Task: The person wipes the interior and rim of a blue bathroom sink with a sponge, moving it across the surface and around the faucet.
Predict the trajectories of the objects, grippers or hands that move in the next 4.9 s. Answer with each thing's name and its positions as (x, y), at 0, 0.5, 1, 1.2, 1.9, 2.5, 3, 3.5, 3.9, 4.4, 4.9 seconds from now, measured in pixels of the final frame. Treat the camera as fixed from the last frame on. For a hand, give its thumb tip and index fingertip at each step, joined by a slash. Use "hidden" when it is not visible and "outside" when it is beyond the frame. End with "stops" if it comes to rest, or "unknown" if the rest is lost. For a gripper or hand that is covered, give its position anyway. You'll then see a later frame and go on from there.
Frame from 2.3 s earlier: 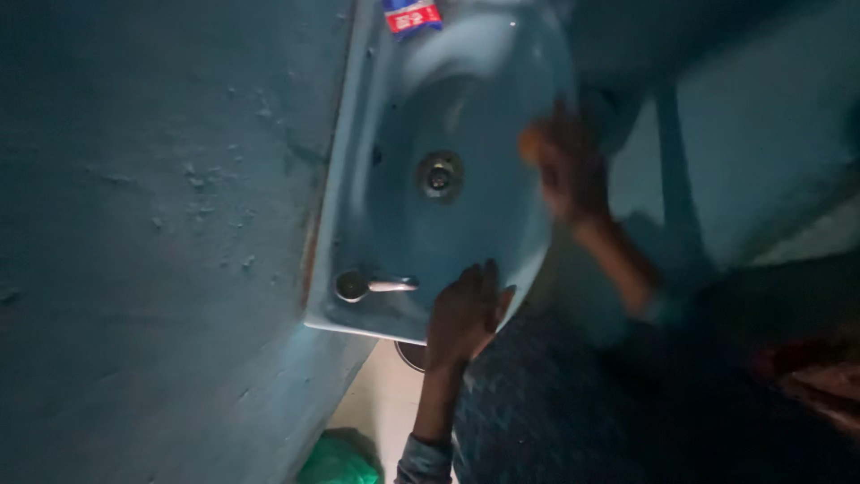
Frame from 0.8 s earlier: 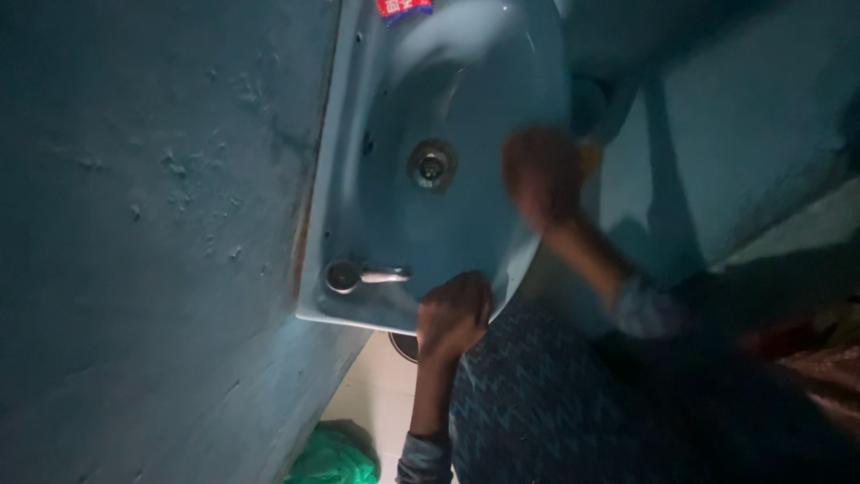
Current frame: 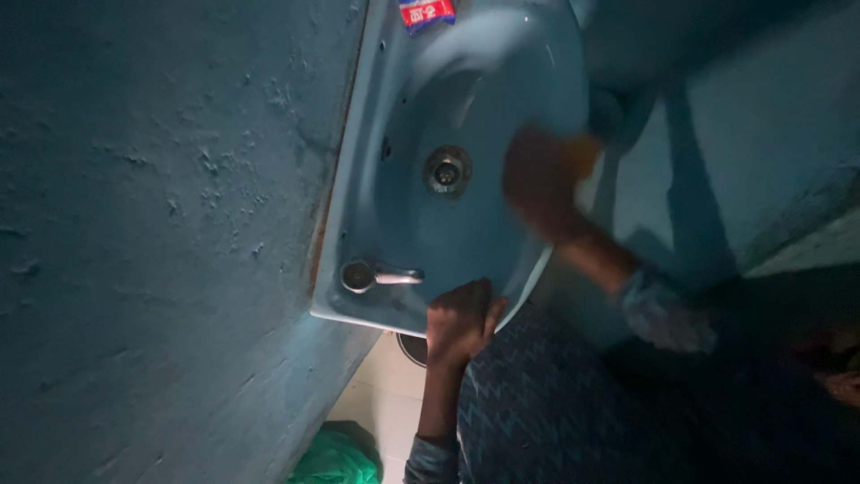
orange sponge: (571, 156) (557, 120) (500, 192) (495, 206) (459, 206) (467, 176) (503, 214) (501, 159) (488, 211) (456, 144) (439, 174)
left hand: (503, 297)/(487, 295) (488, 306)/(481, 290) (489, 304)/(484, 292) (489, 304)/(485, 293) (491, 305)/(485, 303) (496, 308)/(488, 307) (479, 304)/(475, 308) (476, 299)/(471, 304) (480, 299)/(475, 301) stops
right hand: (520, 172)/(527, 167) (506, 162)/(512, 159) (471, 209)/(477, 203) (453, 239)/(457, 227) (420, 219)/(428, 213) (429, 187)/(437, 183) (451, 233)/(451, 232) (455, 176)/(449, 161) (448, 221)/(448, 214) (427, 142)/(437, 137) (420, 174)/(433, 172)

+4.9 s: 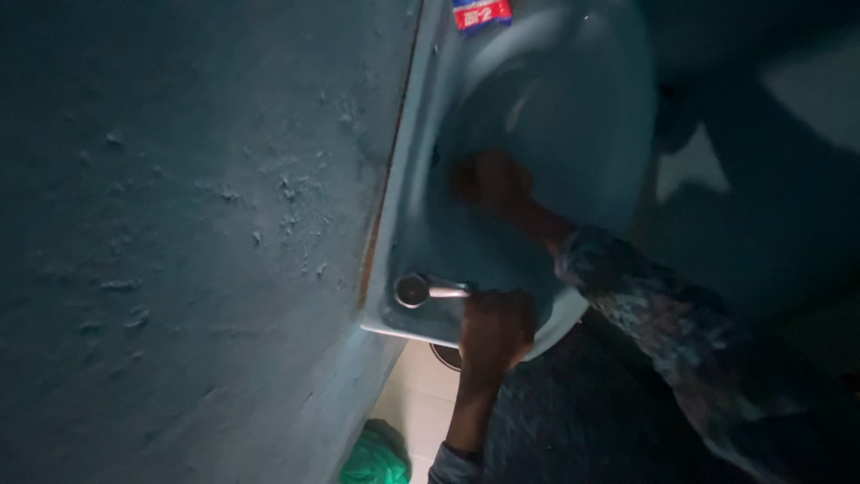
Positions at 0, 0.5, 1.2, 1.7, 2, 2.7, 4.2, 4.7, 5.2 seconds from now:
orange sponge: (476, 176) (476, 158) (555, 86) (546, 149) (592, 47) (533, 89) (531, 119) (576, 54) (517, 215)
right hand: (457, 177)/(470, 174) (464, 158)/(466, 166) (523, 95)/(521, 82) (505, 151)/(509, 137) (562, 73)/(556, 48) (511, 100)/(503, 97) (509, 135)/(511, 125) (558, 72)/(554, 52) (506, 233)/(497, 216)

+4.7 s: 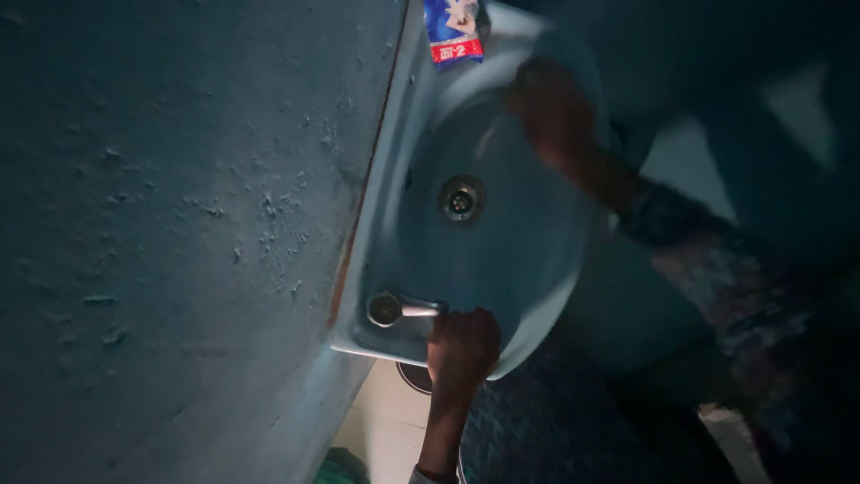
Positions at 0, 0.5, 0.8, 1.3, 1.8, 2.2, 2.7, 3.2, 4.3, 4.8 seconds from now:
orange sponge: (533, 91) (484, 241) (514, 142) (450, 204) (534, 134) (485, 237) (541, 141) (469, 249) (450, 230) (555, 192)
right hand: (517, 108)/(513, 90) (474, 258)/(465, 241) (504, 163)/(487, 151) (443, 226)/(431, 205) (512, 148)/(509, 138) (476, 260)/(469, 239) (521, 155)/(520, 146) (461, 260)/(452, 245) (439, 269)/(432, 255) (528, 205)/(544, 209)

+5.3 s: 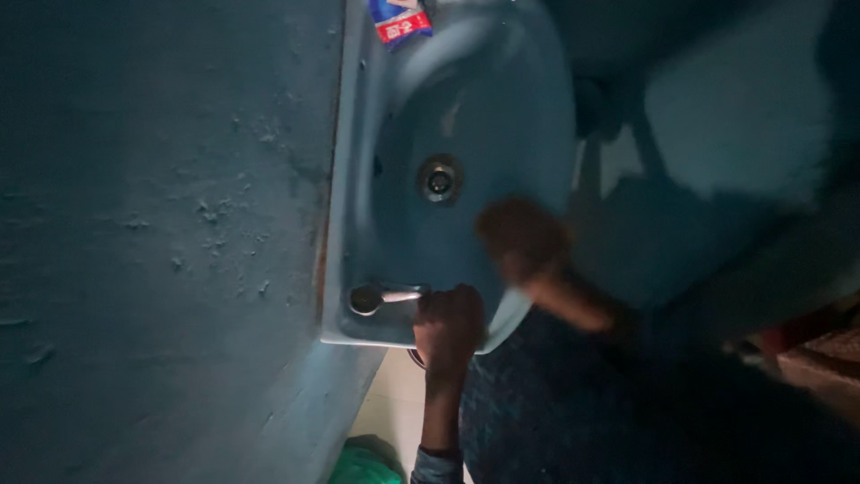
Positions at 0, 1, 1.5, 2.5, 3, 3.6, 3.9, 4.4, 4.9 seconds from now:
orange sponge: (513, 225) (531, 117) (513, 144) (515, 188) (458, 254) (482, 111) (475, 230) (519, 230) (508, 58)
right hand: (487, 243)/(488, 234) (523, 150)/(522, 132) (500, 163)/(499, 151) (501, 217)/(508, 210) (445, 276)/(440, 259) (475, 133)/(462, 123) (456, 245)/(458, 240) (506, 238)/(508, 238) (522, 77)/(517, 57)

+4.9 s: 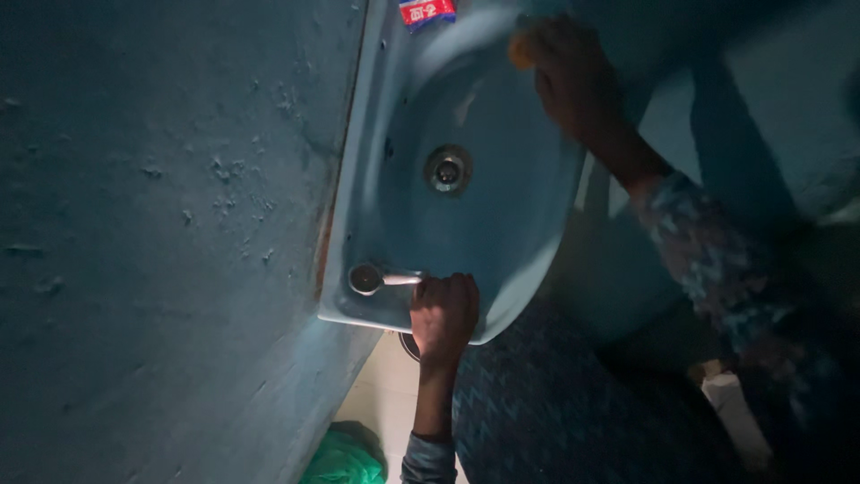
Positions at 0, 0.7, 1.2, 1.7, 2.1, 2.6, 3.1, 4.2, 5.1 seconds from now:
orange sponge: (528, 48) (509, 263) (511, 107) (436, 234) (391, 182) (369, 204) (371, 182) (347, 193) (385, 136)
left hand: (466, 277)/(460, 295) (472, 283)/(463, 292) (467, 275)/(463, 293) (478, 289)/(467, 290) (481, 286)/(471, 287) (476, 287)/(466, 294) (473, 288)/(464, 301) (467, 289)/(460, 308) (463, 294)/(459, 305)
right hand: (541, 68)/(537, 48) (478, 288)/(478, 272) (503, 120)/(501, 110) (424, 250)/(418, 237) (394, 215)/(386, 169) (393, 204)/(377, 182) (399, 187)/(385, 173) (362, 195)/(340, 184) (392, 143)/(385, 123)

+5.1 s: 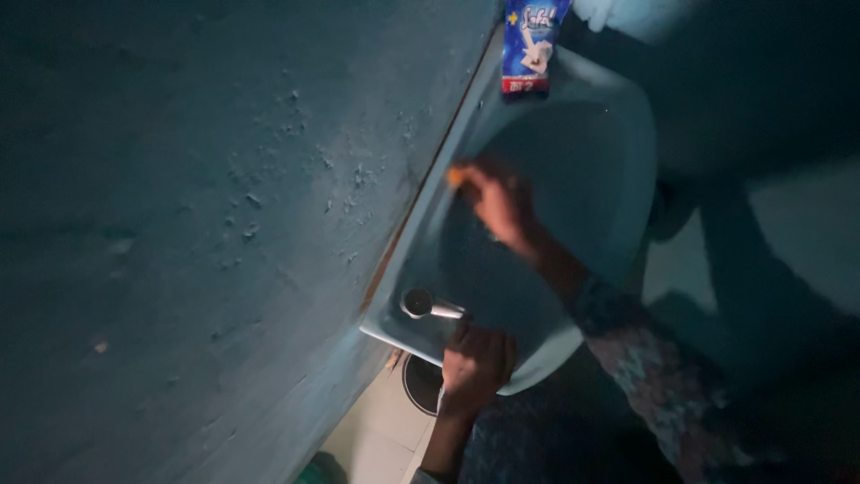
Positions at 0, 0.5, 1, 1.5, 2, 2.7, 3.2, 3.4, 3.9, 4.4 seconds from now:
orange sponge: (460, 177) (439, 214) (435, 224) (434, 220) (448, 180) (459, 229) (468, 233) (467, 216) (475, 229) (503, 133)
right hand: (465, 185)/(461, 167) (462, 228)/(441, 205) (444, 227)/(433, 212) (447, 234)/(437, 207) (455, 183)/(450, 169) (483, 208)/(470, 218) (487, 214)/(464, 199) (464, 203)/(466, 192) (467, 198)/(466, 194) (505, 120)/(507, 107)

